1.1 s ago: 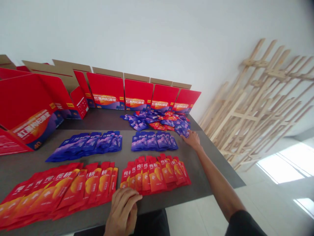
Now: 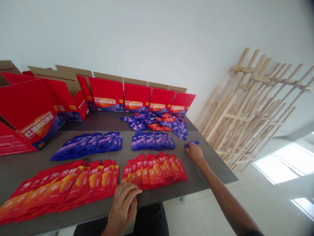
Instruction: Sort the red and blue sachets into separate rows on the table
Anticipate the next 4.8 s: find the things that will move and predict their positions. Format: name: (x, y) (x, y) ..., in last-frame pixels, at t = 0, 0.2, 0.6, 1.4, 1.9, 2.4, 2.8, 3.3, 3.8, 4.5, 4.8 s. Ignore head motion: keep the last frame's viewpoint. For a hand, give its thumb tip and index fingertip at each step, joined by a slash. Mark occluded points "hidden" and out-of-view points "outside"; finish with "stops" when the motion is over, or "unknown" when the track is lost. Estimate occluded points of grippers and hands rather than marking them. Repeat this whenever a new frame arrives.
blue sachet: (192, 145) (193, 144) (161, 137) (158, 139) (160, 140) (160, 140) (160, 140) (160, 140) (160, 140) hidden hidden
blue sachet: hidden hidden hidden hidden (176, 126) (179, 132) (191, 149) (192, 150) (192, 152) (152, 137) (152, 137)
right hand: (188, 148)/(186, 145) (192, 147)/(189, 144) (161, 141)/(156, 136) (157, 136)/(155, 134) (171, 130)/(176, 124) (183, 141)/(181, 132) (197, 148)/(195, 146) (188, 148)/(195, 145) (188, 151)/(192, 147) (151, 138)/(155, 134) (152, 136)/(159, 132)

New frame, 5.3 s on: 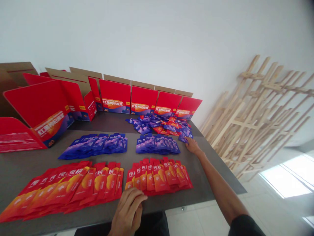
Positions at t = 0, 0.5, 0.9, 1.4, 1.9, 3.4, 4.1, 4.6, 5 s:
blue sachet: (184, 138) (198, 157) (195, 154) (200, 158) hidden (150, 138) stops
right hand: (187, 144)/(184, 138) (203, 151)/(205, 153) (190, 151)/(198, 150) (193, 156)/(203, 153) unknown

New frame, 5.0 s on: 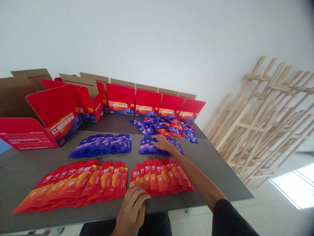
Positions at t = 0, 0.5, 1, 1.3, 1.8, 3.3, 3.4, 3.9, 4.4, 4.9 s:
blue sachet: hidden hidden hidden hidden hidden (190, 137) (191, 138) (194, 143) (197, 151) (200, 152)
left hand: (140, 199)/(150, 198) (140, 198)/(149, 197) (147, 175)/(152, 176) (151, 155)/(156, 150) (154, 152)/(157, 146) (149, 208)/(157, 213) (148, 206)/(157, 210) (144, 201)/(154, 201) stops
right hand: (152, 143)/(152, 138) (153, 140)/(154, 137) (154, 138)/(154, 136) (155, 139)/(154, 135) (155, 142)/(154, 136) (191, 140)/(193, 137) (193, 142)/(193, 138) (198, 148)/(196, 142) (197, 155)/(192, 151) (200, 155)/(201, 149)

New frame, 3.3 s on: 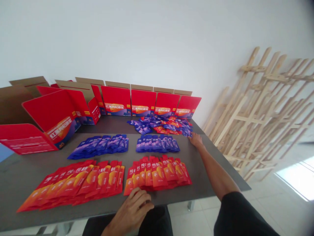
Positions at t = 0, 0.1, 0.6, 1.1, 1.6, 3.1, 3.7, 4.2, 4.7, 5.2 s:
blue sachet: (188, 134) (188, 135) (192, 139) (194, 147) (198, 148) (184, 142) stops
blue sachet: hidden hidden hidden hidden hidden hidden (189, 138) (205, 137) (201, 140) (197, 144)
left hand: (144, 203)/(152, 207) (143, 201)/(152, 205) (140, 197)/(149, 196) (139, 199)/(148, 197) (140, 198)/(147, 196) (138, 198)/(146, 196) stops
right hand: (189, 137)/(190, 133) (190, 138)/(191, 134) (195, 144)/(193, 138) (194, 151)/(190, 147) (197, 151)/(199, 145) (182, 145)/(184, 140) (188, 136)/(191, 138) (212, 131)/(210, 134) unknown

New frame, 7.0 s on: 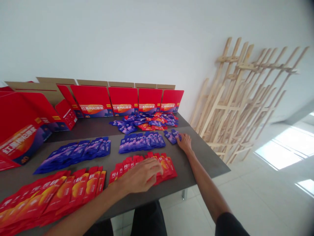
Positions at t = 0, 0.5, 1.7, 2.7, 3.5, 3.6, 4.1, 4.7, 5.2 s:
blue sachet: hidden hidden hidden (168, 118) (173, 161) (178, 157) (185, 132) (182, 134) (182, 134)
left hand: (153, 174)/(162, 175) (176, 144)/(176, 139) (174, 151)/(181, 147) (149, 196)/(162, 196) (178, 164)/(175, 173) (179, 161)/(177, 163) (174, 147)/(178, 139) (175, 144)/(177, 139) (176, 144)/(177, 138)
right hand: (177, 137)/(178, 135) (178, 137)/(178, 134) (179, 134)/(178, 132) (168, 117)/(168, 121) (178, 161)/(179, 169) (183, 155)/(184, 163) (189, 132)/(187, 134) (185, 135)/(184, 134) (184, 136)/(182, 136)

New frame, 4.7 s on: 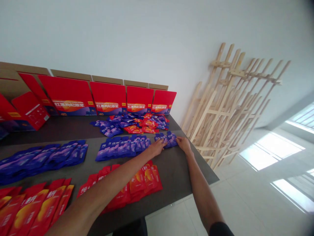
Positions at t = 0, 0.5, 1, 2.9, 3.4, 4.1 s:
blue sachet: hidden hidden hidden (127, 126) (139, 140) (168, 160)
right hand: (176, 139)/(174, 139) (174, 141)/(172, 141) (174, 140)/(172, 139) (125, 126)/(125, 126) (147, 147)/(139, 142) (174, 166)/(172, 157)

